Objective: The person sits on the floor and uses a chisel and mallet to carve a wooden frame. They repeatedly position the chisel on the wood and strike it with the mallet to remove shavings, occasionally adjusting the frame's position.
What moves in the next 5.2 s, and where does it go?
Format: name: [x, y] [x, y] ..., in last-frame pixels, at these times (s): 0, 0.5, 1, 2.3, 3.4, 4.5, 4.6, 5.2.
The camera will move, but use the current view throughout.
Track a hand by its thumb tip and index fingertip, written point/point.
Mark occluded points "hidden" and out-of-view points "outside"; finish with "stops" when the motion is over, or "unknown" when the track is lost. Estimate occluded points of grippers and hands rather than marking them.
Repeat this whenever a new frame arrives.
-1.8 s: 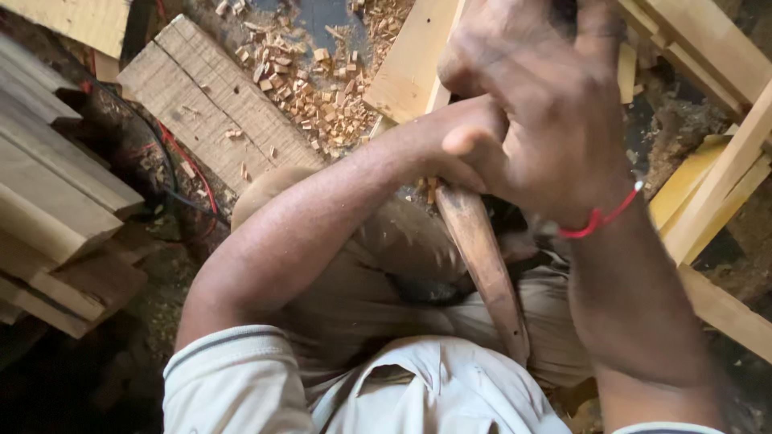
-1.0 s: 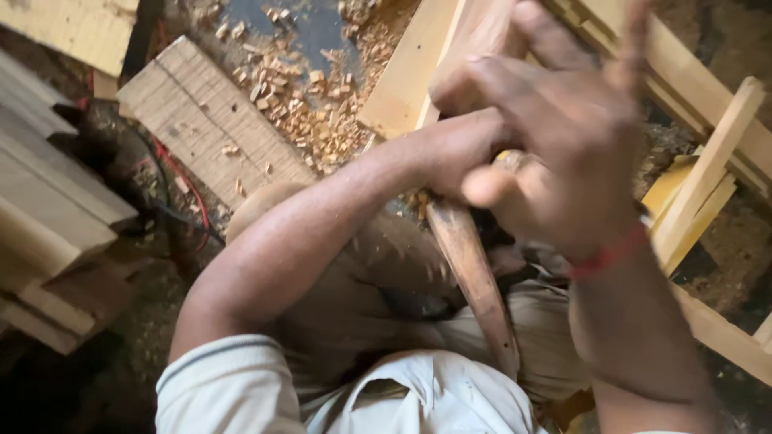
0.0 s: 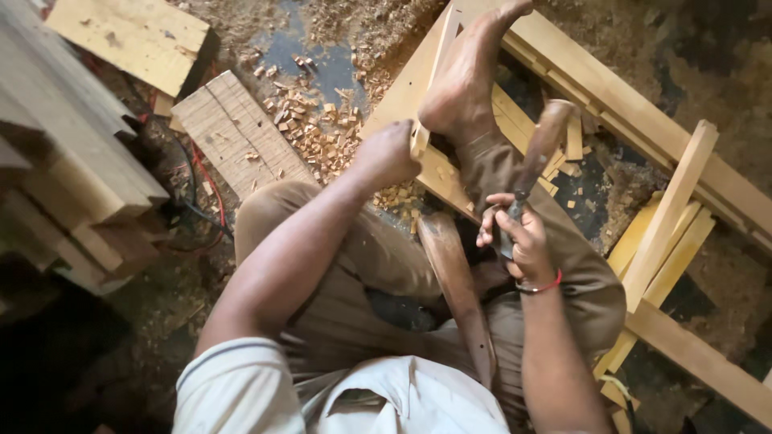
chisel with wooden handle: [530, 172] [543, 194] [568, 213] [548, 202] [546, 201] [573, 247] [574, 237] [519, 160]
thin pale wooden strip: [435, 82] [446, 80] [422, 112] [468, 141] [419, 66] [422, 56] [425, 65] [401, 94]
left hand: [412, 161]/[406, 126] [417, 150]/[420, 136] [393, 109]/[392, 108] [489, 201]/[486, 199] [404, 141]/[391, 132] [428, 140]/[419, 128] [430, 142]/[418, 130] [539, 183]/[545, 127]
right hand: [501, 212]/[491, 197] [512, 227]/[504, 209] [533, 238]/[528, 221] [502, 225]/[508, 219] [506, 226]/[508, 219] [518, 275]/[513, 256] [519, 267]/[511, 249] [460, 196]/[465, 183]

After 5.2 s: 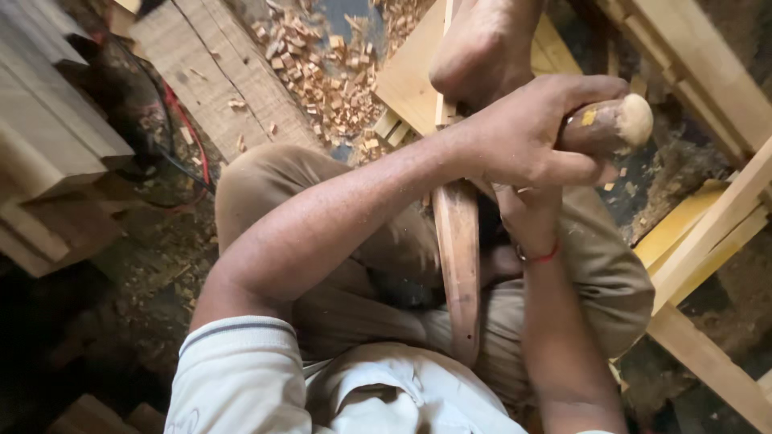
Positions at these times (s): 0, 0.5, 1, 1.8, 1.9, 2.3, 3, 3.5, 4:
chisel with wooden handle: [579, 133] [569, 142] [550, 141] [540, 148] [538, 149] [550, 152] [551, 139] [557, 127] [538, 128]
tapered wooden mallet: [458, 265] [458, 265] [458, 265] [458, 265] [458, 265] [458, 265] [524, 296] [769, 228] [636, 144]
left hand: [606, 172]/[630, 97] [589, 176]/[619, 128] [565, 173]/[585, 141] [545, 179]/[577, 148] [546, 177]/[578, 137] [554, 178]/[588, 144] [558, 165]/[589, 125] [563, 168]/[590, 121] [547, 161]/[583, 105]
right hand: [491, 163]/[499, 147] [486, 149]/[490, 135] [514, 142]/[504, 126] [494, 108]/[509, 58] [578, 144]/[600, 72] [468, 258]/[493, 219] [530, 329]/[544, 264] [662, 263]/[715, 232] [629, 249]/[711, 197]

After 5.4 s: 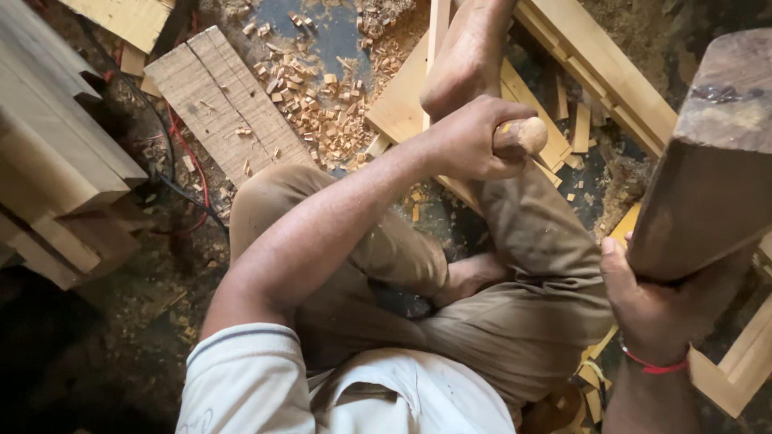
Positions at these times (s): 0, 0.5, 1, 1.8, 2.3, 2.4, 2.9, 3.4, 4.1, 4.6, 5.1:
chisel with wooden handle: [510, 139] [516, 131] [514, 132] [507, 135] [514, 132] [508, 129] [511, 118] [507, 140] [504, 142] [502, 144] [513, 138]
tapered wooden mallet: [700, 175] [724, 263] [721, 249] [697, 157] [574, 190] [579, 181] [605, 177] [604, 144] [575, 153] [582, 169] [583, 178]
left hand: [516, 167]/[529, 139] [525, 160]/[544, 122] [523, 162]/[538, 130] [511, 167]/[523, 142] [526, 157]/[538, 128] [525, 157]/[540, 118] [526, 149]/[527, 125] [523, 163]/[537, 132] [513, 166]/[523, 135] [512, 170]/[523, 144] [518, 158]/[538, 117]
right hand: [605, 250]/[731, 221] [638, 245]/[725, 214] [619, 229]/[667, 202] [590, 230]/[663, 175] [542, 232]/[571, 191] [545, 232]/[575, 193] [557, 241]/[603, 194] [618, 237]/[679, 184] [596, 235]/[644, 194] [545, 234]/[594, 178] [549, 230]/[577, 193]

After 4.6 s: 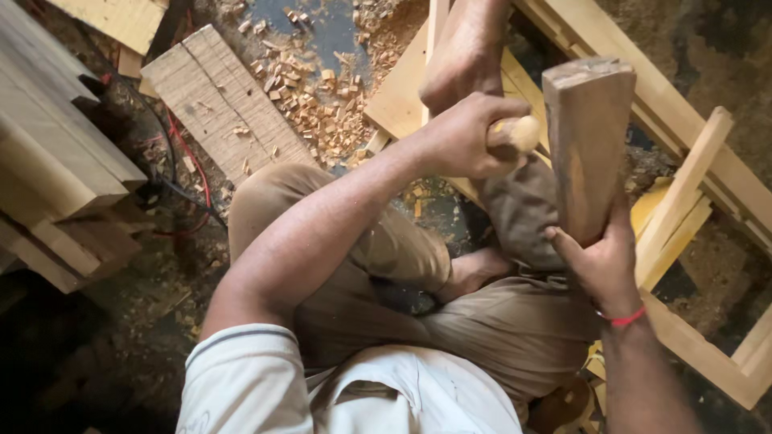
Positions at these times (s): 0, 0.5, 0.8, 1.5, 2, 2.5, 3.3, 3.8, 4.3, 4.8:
chisel with wooden handle: [504, 136] [516, 130] [518, 112] [516, 131] [510, 132] [507, 132] [496, 120] [517, 132] [522, 143] hidden
tapered wooden mallet: [587, 163] [591, 172] [588, 170] [601, 164] [607, 133] [686, 149] [561, 240] [464, 278] [478, 272] [478, 272]
left hand: [515, 164]/[526, 137] [521, 151]/[542, 108] [528, 141]/[542, 105] [524, 151]/[528, 125] [527, 160]/[546, 121] [510, 156]/[516, 131] [517, 156]/[524, 121] [524, 151]/[531, 126] [521, 164]/[542, 133] [513, 168]/[546, 111]
right hand: [549, 229]/[600, 171] [554, 224]/[582, 186] [552, 226]/[582, 183] [558, 228]/[603, 183] [618, 223]/[673, 177] [614, 223]/[685, 175] [536, 307]/[569, 246] [475, 314]/[485, 272] [528, 156]/[537, 105] [423, 133]/[454, 94]

